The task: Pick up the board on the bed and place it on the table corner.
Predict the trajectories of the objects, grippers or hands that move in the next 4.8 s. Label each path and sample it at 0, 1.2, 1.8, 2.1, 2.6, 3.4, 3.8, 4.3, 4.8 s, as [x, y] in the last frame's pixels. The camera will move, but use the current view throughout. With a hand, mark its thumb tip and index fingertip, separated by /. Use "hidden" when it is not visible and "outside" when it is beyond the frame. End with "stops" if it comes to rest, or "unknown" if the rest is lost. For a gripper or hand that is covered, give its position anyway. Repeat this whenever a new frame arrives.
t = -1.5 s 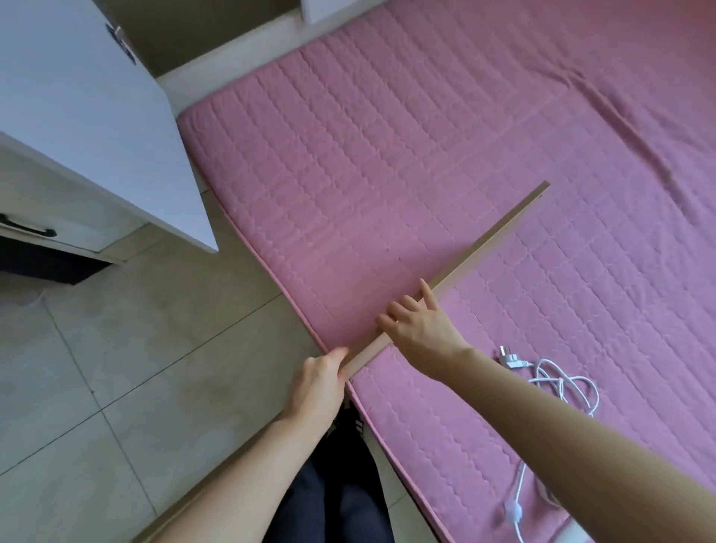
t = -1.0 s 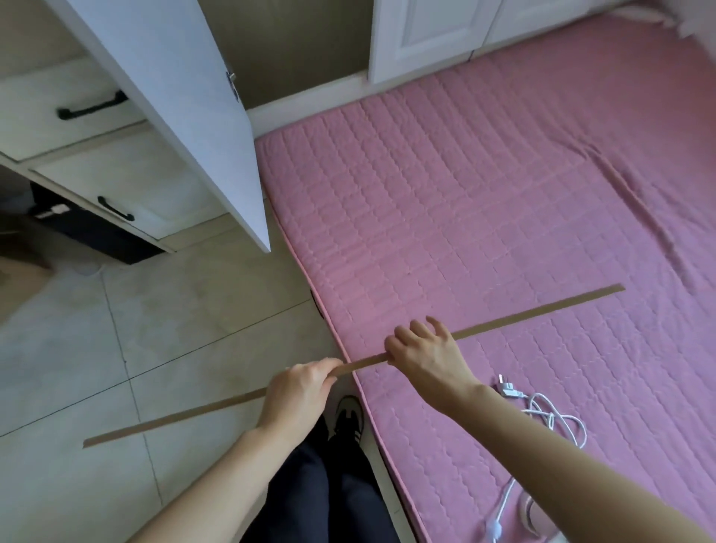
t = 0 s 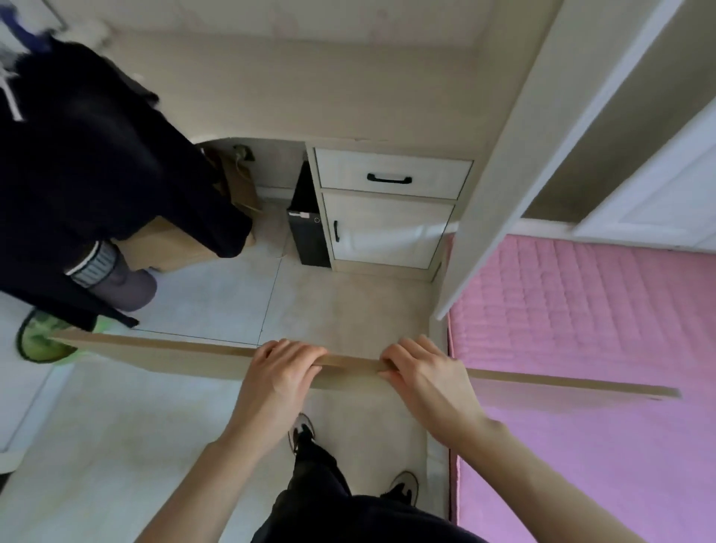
long wooden board: [356, 375] [165, 149] [244, 11] outside outside [280, 14] [280, 24] [289, 66] [293, 85]
left hand: [319, 368]/[324, 359] [139, 131]/[157, 132] [214, 1]/[221, 1] outside outside [265, 7]/[273, 8] [262, 30]/[266, 4] [256, 69]/[254, 51] [260, 87]/[258, 74]
right hand: [384, 370]/[391, 370] [202, 138]/[200, 132] outside outside outside [298, 2]/[299, 1] [298, 9]/[303, 7] [307, 56]/[320, 44] [309, 74]/[325, 67]

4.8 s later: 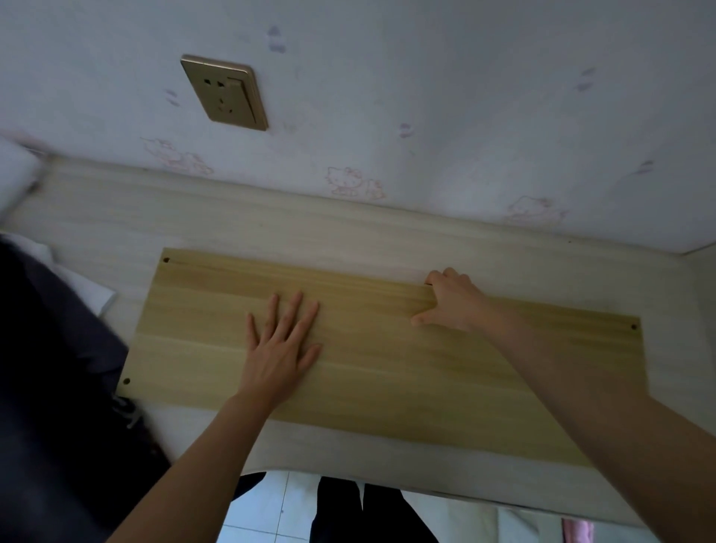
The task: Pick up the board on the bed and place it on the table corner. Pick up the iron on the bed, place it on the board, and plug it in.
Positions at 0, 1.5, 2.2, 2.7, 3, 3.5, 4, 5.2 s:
long wooden board: [383, 356] [382, 351] [361, 333] [360, 339] [363, 341] [350, 340] stops
left hand: [318, 344]/[311, 303] [289, 357]/[277, 320] [269, 334]/[259, 300] [289, 340]/[276, 302] [290, 341]/[276, 304] [348, 395]/[340, 352] [370, 451]/[386, 417] outside
right hand: [409, 321]/[428, 282] [413, 382]/[424, 347] [393, 356]/[409, 320] [409, 363]/[430, 327] [411, 367]/[432, 330] [432, 401]/[460, 367] [458, 509]/[495, 476] outside

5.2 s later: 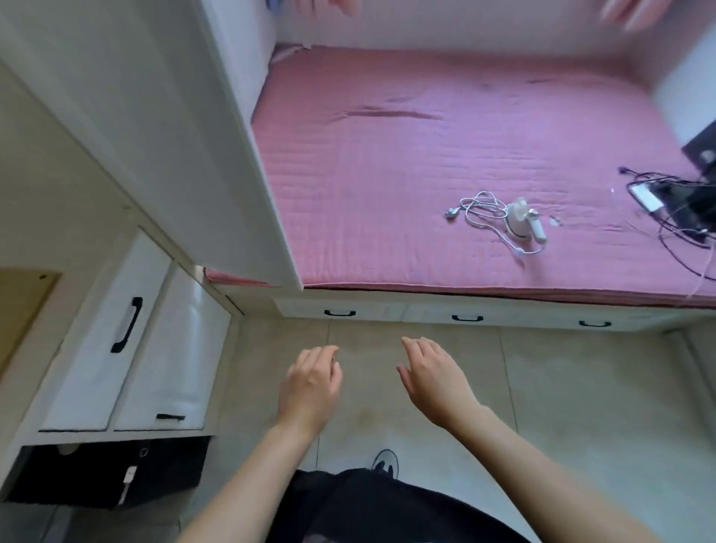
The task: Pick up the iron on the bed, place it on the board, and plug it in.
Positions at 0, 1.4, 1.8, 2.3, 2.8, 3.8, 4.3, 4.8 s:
white power cord with plug: [483, 210] [483, 210] [483, 210] [483, 210] [483, 210] [472, 231] [476, 228] [478, 229]
left hand: [334, 363]/[337, 352] [468, 189]/[466, 186] [480, 183]/[477, 183] [472, 197]/[469, 196] [475, 195]/[466, 191] [457, 233]/[456, 230] [476, 241]/[463, 215] [471, 231]/[469, 230]
right hand: [399, 372]/[408, 345] [528, 217]/[532, 209] [541, 213]/[542, 198] [504, 224]/[504, 201] [497, 222]/[495, 223] [497, 235]/[494, 230] [496, 230]/[490, 225] [519, 216]/[516, 210]

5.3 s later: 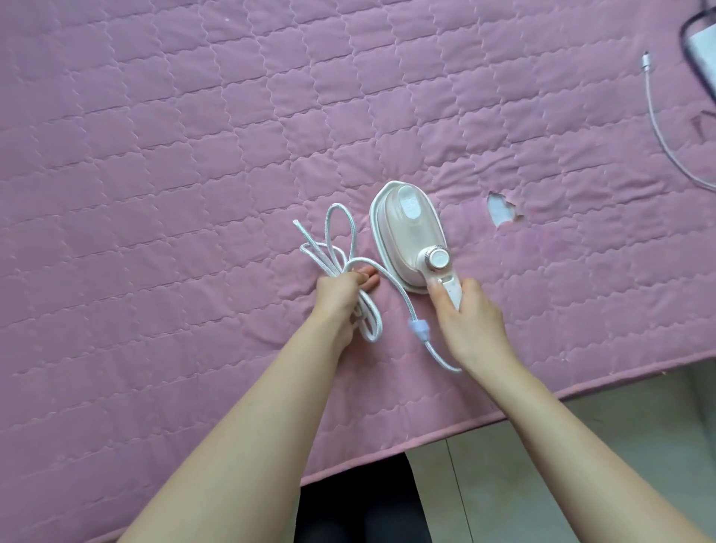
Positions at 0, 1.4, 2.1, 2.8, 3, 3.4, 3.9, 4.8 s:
small cream handheld iron: [423, 246] [450, 292] hidden hidden hidden hidden hidden hidden
white iron rest tray: [396, 238] [226, 401] hidden hidden hidden hidden hidden hidden
white power cord with plug: [345, 274] [178, 389] hidden hidden hidden hidden hidden hidden
left hand: [364, 286]/[372, 275] [215, 423]/[212, 411] unknown
right hand: [433, 281]/[448, 297] [474, 421]/[501, 448] unknown

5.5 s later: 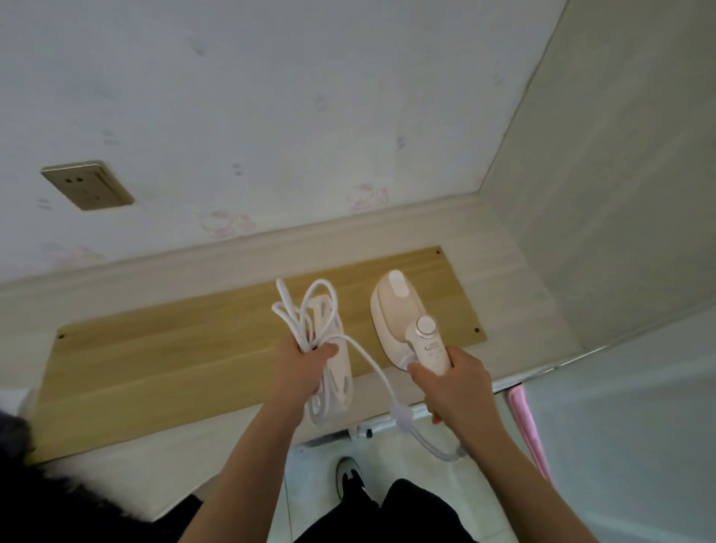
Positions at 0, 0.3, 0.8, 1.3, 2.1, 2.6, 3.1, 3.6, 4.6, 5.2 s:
small cream handheld iron: [408, 321] [423, 301] [442, 286] [443, 295] [397, 303] [397, 305] [402, 293] stops
white iron rest tray: [332, 356] [365, 335] [390, 316] [391, 309] [376, 291] stops
white power cord with plug: [308, 339] [335, 315] [360, 309] [365, 318] [318, 327] [317, 329] [312, 330] [297, 333] [243, 306] [183, 302]
left hand: [332, 342]/[328, 338] [358, 320]/[352, 321] [381, 314]/[375, 317] [383, 325]/[374, 323] [333, 327]/[326, 324] [335, 330]/[324, 326] [336, 323]/[325, 330] [315, 311]/[313, 313] [161, 298]/[160, 286] [92, 276]/[91, 268]
right hand: [411, 367]/[424, 372] [422, 334]/[436, 339] [444, 314]/[457, 317] [448, 322]/[461, 324] [400, 328]/[412, 331] [398, 327]/[413, 330] [362, 310]/[364, 293] [306, 293]/[306, 309] [335, 301]/[337, 311] [143, 328]/[153, 328]

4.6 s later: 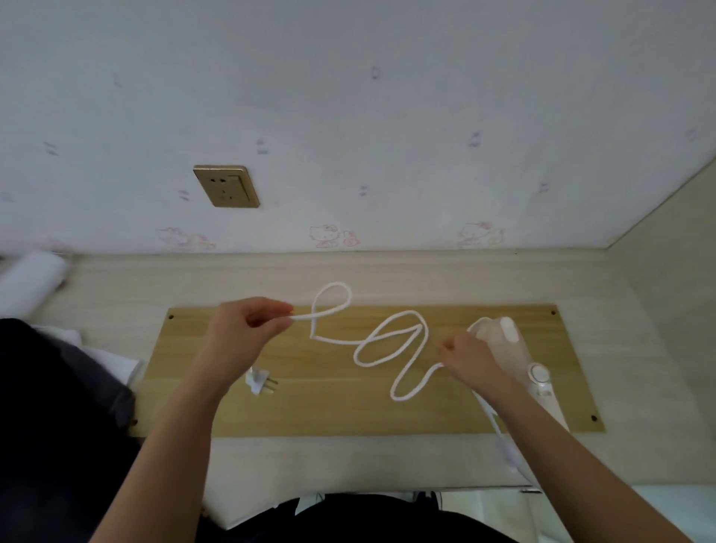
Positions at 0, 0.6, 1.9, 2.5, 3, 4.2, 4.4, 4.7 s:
white power cord with plug: [358, 339] [308, 327] [265, 287] [237, 248] stops
left hand: [290, 320]/[293, 309] [231, 284]/[233, 276] [219, 258]/[225, 253] [225, 223]/[235, 222] [223, 216]/[237, 219] [216, 212]/[226, 214] [204, 224]/[209, 221] [243, 294]/[245, 284]
right hand: [444, 350]/[447, 364] [268, 346]/[271, 344] [229, 235]/[225, 236] [219, 215]/[231, 210] [228, 206]/[234, 205] [224, 203]/[236, 200] [233, 228]/[248, 217] [290, 299]/[294, 277]

